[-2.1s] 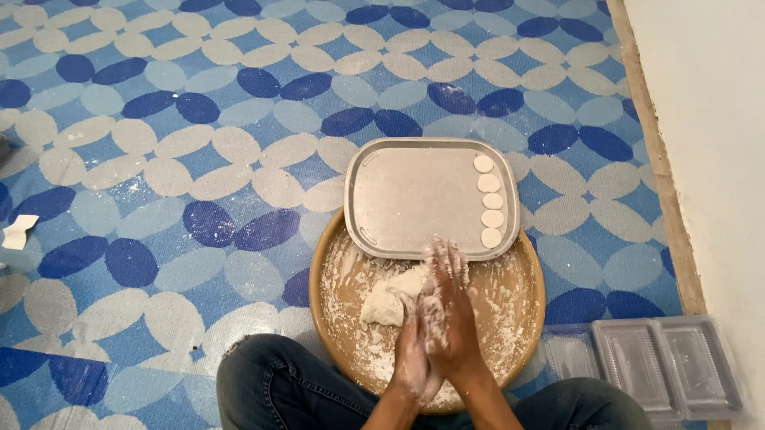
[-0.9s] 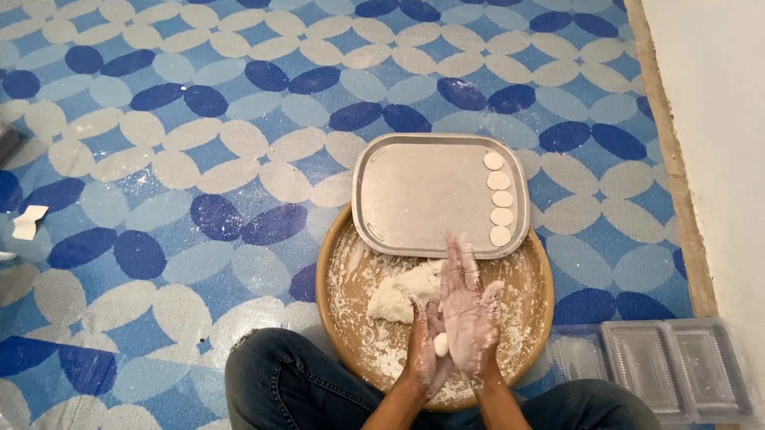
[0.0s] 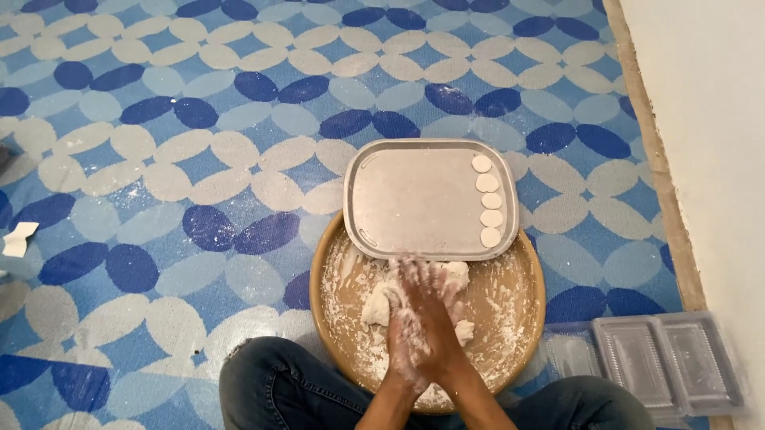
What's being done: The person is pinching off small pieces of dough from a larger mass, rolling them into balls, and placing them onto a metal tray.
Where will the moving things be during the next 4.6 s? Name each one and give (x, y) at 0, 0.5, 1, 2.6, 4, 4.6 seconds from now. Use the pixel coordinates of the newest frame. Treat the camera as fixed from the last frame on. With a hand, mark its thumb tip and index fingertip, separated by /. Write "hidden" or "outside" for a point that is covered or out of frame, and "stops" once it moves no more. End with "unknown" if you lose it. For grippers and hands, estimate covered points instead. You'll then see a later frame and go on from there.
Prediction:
left hand: (395, 301)/(425, 278) (381, 290)/(412, 277) (388, 292)/(425, 288) (388, 313)/(423, 306) (403, 329)/(397, 302) (411, 337)/(399, 301)
right hand: (422, 297)/(416, 250) (392, 343)/(381, 295) (391, 327)/(405, 279) (411, 323)/(412, 276) (419, 333)/(419, 306) (417, 336)/(420, 312)

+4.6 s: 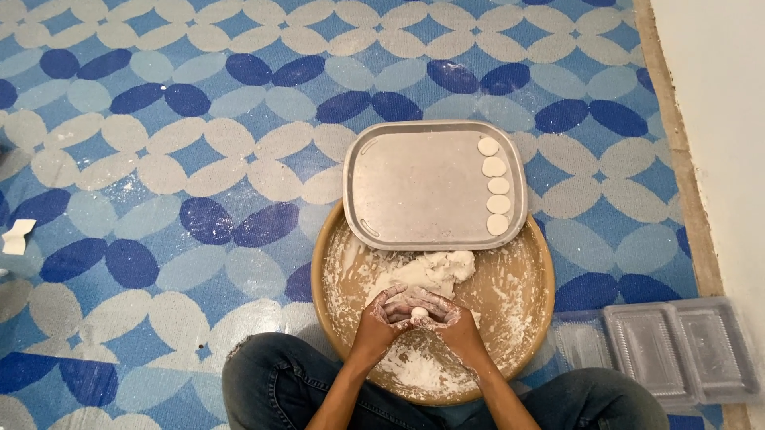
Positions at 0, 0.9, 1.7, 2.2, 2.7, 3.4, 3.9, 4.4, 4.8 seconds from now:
left hand: (415, 327)/(402, 290) (415, 320)/(405, 291) (416, 326)/(401, 292) (418, 328)/(402, 289) (415, 326)/(399, 289) (415, 329)/(402, 293) (416, 325)/(388, 282) (421, 334)/(398, 288) (411, 322)/(394, 281)

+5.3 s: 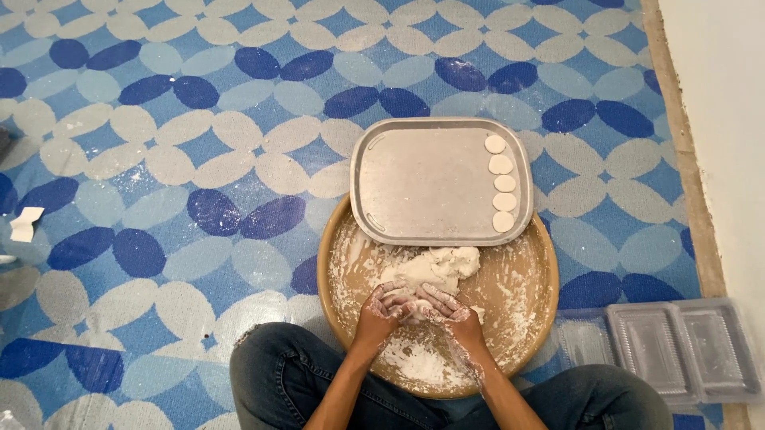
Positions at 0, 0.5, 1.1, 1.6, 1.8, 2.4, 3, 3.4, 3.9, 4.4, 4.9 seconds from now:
small round piece of white dough: (420, 307) (417, 310) (423, 311) (420, 305) (421, 309) (417, 304) (420, 311) (420, 308) (419, 312) (403, 290) (394, 290)
left hand: (403, 313)/(400, 286) (403, 328)/(402, 288) (413, 324)/(412, 303) (418, 321)/(408, 308) (407, 327)/(409, 301) (417, 320)/(408, 306) (419, 329)/(412, 310) (419, 329)/(413, 315) (407, 331)/(408, 299) (387, 294)/(392, 287) (376, 289)/(388, 284)
right hand: (427, 315)/(428, 290) (434, 323)/(435, 300) (433, 318)/(438, 292) (433, 322)/(433, 298) (430, 319)/(431, 298) (432, 318)/(431, 294) (430, 325)/(433, 299) (428, 323)/(432, 292) (432, 324)/(436, 293) (457, 367)/(412, 357) (451, 377)/(418, 356)

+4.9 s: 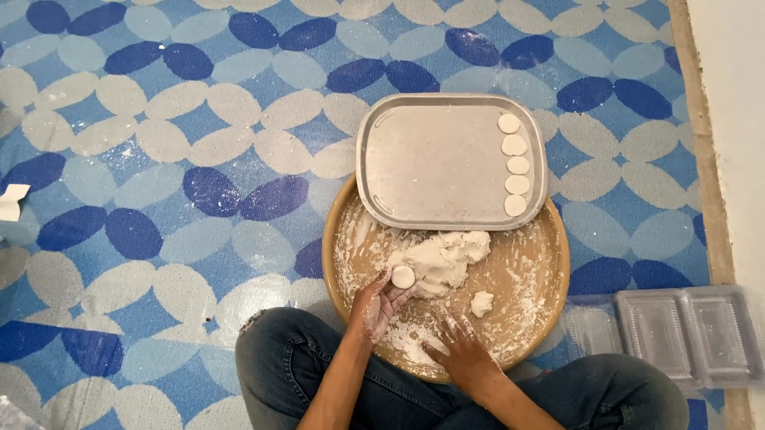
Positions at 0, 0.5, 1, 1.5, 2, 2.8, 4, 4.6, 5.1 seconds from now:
small round piece of white dough: (403, 277) (398, 280) (416, 291) (423, 295) (417, 291) (415, 290) (404, 295) (415, 308) (417, 312)
left hand: (384, 276)/(396, 271) (392, 278)/(392, 270) (391, 278)/(410, 280) (392, 281)/(412, 281) (394, 280)/(414, 277) (387, 280)/(413, 273) (368, 273)/(408, 260) (377, 277)/(423, 267) (387, 281)/(434, 277)
right hand: (458, 365)/(425, 343) (457, 368)/(435, 344) (448, 340)/(434, 298) (429, 345)/(422, 306) (437, 334)/(420, 292) (438, 343)/(412, 308) (435, 350)/(411, 304) (427, 333)/(419, 295) (437, 328)/(426, 290)

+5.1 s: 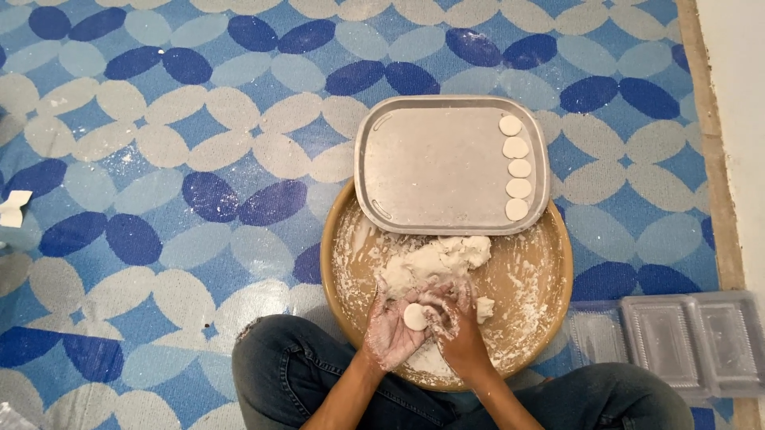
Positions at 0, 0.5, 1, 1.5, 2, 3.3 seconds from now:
small round piece of white dough: (416, 317) (407, 312) (401, 305) (405, 308) (401, 308) (397, 301)
left hand: (385, 285)/(432, 281) (380, 281)/(432, 279) (364, 275)/(419, 268) (383, 282)/(431, 277) (361, 275)/(423, 270) (354, 272)/(423, 267)
right hand: (436, 332)/(425, 294) (401, 348)/(403, 303) (424, 349)/(412, 309) (410, 344)/(409, 304) (409, 353)/(405, 316) (402, 346)/(413, 299)

